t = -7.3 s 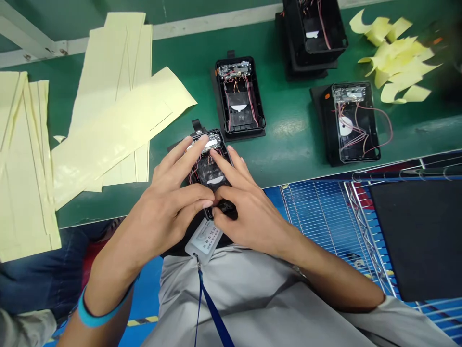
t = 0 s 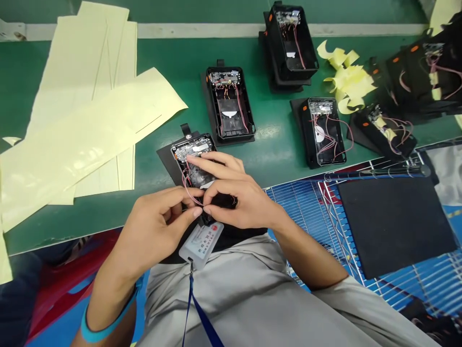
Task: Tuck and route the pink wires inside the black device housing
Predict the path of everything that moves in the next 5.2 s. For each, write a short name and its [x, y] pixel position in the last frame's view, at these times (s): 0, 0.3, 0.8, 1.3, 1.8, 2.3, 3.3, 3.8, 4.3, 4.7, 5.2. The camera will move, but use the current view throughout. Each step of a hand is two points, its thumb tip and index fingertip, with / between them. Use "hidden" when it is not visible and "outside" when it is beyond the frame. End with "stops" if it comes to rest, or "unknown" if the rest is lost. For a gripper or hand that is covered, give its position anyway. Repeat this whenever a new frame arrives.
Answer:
pink wires: [190, 190] [192, 184] [190, 182] [185, 185] [187, 183] [188, 183] [187, 185] [186, 181] stops
left hand: [200, 206]/[203, 196] [202, 207]/[202, 208] [201, 208]/[189, 220] [200, 201]/[193, 206] [198, 197]/[191, 202] [200, 196]/[193, 201] [198, 199]/[194, 191] [193, 213]/[193, 182] [192, 212]/[190, 177] [193, 212]/[180, 162] [192, 211]/[183, 162]
right hand: [208, 204]/[211, 210] [206, 198]/[209, 202] [203, 195]/[207, 199] [218, 194]/[209, 195] [210, 203]/[209, 213] [204, 203]/[208, 215] [201, 202]/[203, 211] [198, 196]/[198, 205] [198, 182]/[198, 189] [196, 178]/[193, 184] [193, 175]/[190, 180]

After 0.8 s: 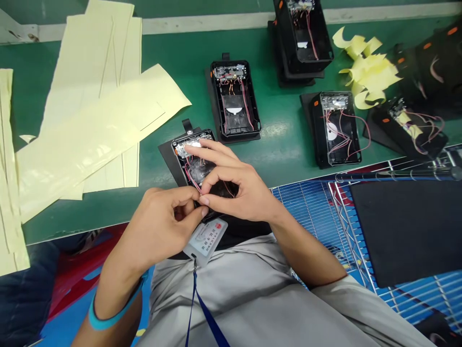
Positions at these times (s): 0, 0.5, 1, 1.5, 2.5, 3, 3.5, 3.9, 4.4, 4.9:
left hand: [203, 207]/[191, 219] [202, 200]/[195, 205] [200, 196]/[193, 201] [201, 195]/[195, 200] [200, 199]/[196, 190] [194, 212]/[195, 181] [194, 211]/[192, 176] [195, 211]/[182, 160] stops
right hand: [204, 195]/[208, 199] [220, 194]/[211, 195] [212, 202]/[211, 212] [206, 202]/[210, 214] [203, 201]/[204, 210] [200, 195]/[199, 204] [200, 181]/[200, 188] [198, 177]/[194, 183] [195, 174]/[192, 179] [197, 168]/[196, 174]

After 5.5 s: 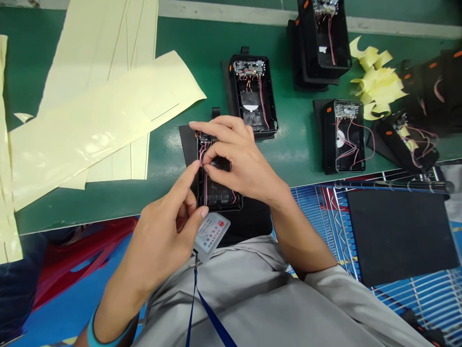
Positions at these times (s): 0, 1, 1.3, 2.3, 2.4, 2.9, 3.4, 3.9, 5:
black device housing with circuit board: [219, 169] [220, 168] [222, 168] [219, 166] [217, 167] [218, 162] [220, 157] [219, 152] [218, 152]
pink wires: [203, 168] [205, 168] [205, 164] [203, 168] [203, 168] [209, 164] [212, 158] stops
left hand: [201, 207]/[203, 163] [206, 224]/[211, 205] [203, 182]/[196, 171] [206, 168]/[192, 179] [207, 167]/[195, 177] [208, 163]/[198, 175] [215, 153]/[207, 165] [213, 150]/[211, 158] [210, 152]/[209, 162]
right hand: [210, 162]/[212, 169] [211, 160]/[210, 168] [210, 162]/[210, 168] [213, 209]/[214, 201] [219, 211]/[212, 209] [239, 212]/[221, 201] [244, 198]/[227, 186] [239, 200]/[229, 186] [233, 199]/[221, 192]

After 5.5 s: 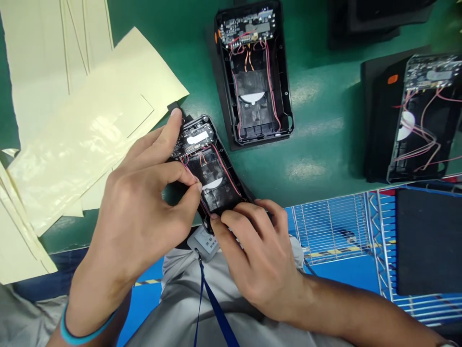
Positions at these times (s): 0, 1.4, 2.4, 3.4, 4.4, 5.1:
pink wires: [196, 181] [196, 181] [197, 181] [204, 178] stops
left hand: [191, 178]/[196, 190] [193, 180]/[192, 189] [194, 182]/[196, 186] [203, 187]/[201, 187] [204, 190]/[205, 194] [205, 186]/[209, 194]
right hand: [225, 234]/[213, 220] [226, 235]/[211, 229] [223, 234]/[215, 237] stops

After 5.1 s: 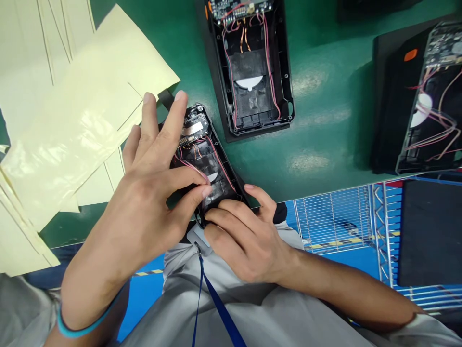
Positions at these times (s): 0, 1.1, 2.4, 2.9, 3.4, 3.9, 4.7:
left hand: [198, 181]/[204, 188] [192, 180]/[194, 182] [194, 181]/[197, 180] [194, 179]/[196, 182] [197, 175]/[193, 187] [198, 174]/[194, 186] [189, 177]/[195, 183]
right hand: [219, 229]/[211, 234] [220, 228]/[212, 233] [219, 227]/[211, 234] [219, 227]/[211, 232] [215, 229]/[209, 234] [216, 227]/[211, 233] [215, 229]/[211, 210]

